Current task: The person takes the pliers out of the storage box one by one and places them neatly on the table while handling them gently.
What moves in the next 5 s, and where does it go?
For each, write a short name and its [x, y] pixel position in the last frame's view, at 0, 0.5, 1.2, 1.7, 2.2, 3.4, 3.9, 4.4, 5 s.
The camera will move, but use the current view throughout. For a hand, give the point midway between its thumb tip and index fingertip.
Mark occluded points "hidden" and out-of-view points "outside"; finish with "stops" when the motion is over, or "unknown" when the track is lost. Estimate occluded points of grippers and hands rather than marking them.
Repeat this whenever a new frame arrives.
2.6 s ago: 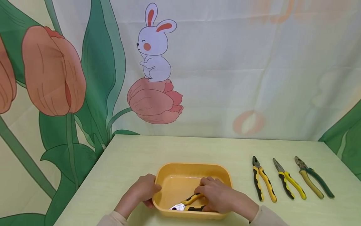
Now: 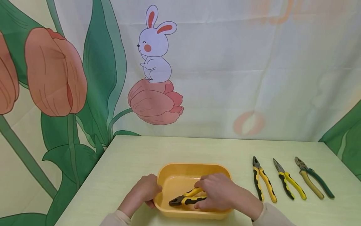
yellow and black combination pliers: [190, 198] [192, 198] [194, 198] [200, 195] [207, 189] [222, 174] [232, 168] [242, 162] [254, 158]
right hand: [190, 188] [192, 189] [195, 192] [200, 187] [205, 182] [219, 170] [228, 165] [237, 160] [246, 156]

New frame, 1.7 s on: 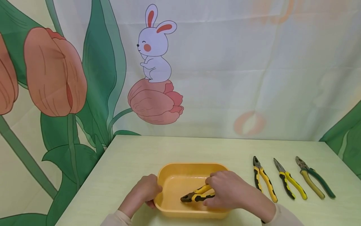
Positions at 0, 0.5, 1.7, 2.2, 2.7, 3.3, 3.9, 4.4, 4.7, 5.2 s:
yellow and black combination pliers: [200, 195] [207, 189] [223, 174] [232, 168] [243, 162] [254, 158] [262, 152] [262, 151] [261, 152] [259, 153]
right hand: [200, 187] [205, 182] [219, 170] [228, 164] [237, 160] [246, 156] [253, 152] [252, 151] [251, 152] [248, 153]

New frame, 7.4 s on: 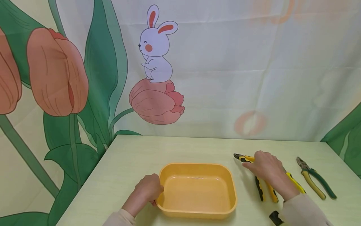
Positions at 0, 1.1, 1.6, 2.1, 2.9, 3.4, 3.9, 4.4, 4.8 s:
yellow and black combination pliers: [249, 161] [246, 161] [245, 161] [243, 163] [241, 166] [239, 166] [238, 167] stops
right hand: [238, 161] [234, 160] [234, 161] [234, 165] [233, 170] [230, 171] [229, 173] [234, 172] [235, 173]

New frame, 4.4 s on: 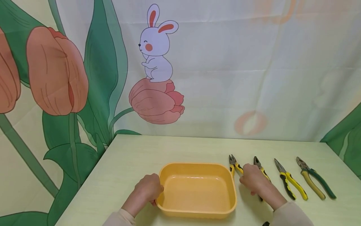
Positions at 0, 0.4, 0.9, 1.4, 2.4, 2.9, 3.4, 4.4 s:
left hand: [158, 181] [158, 181] [158, 181] [158, 181] [158, 181] [162, 180] [156, 172] [154, 158]
right hand: [234, 172] [235, 173] [236, 173] [235, 173] [234, 174] [233, 172] [234, 165] [236, 160]

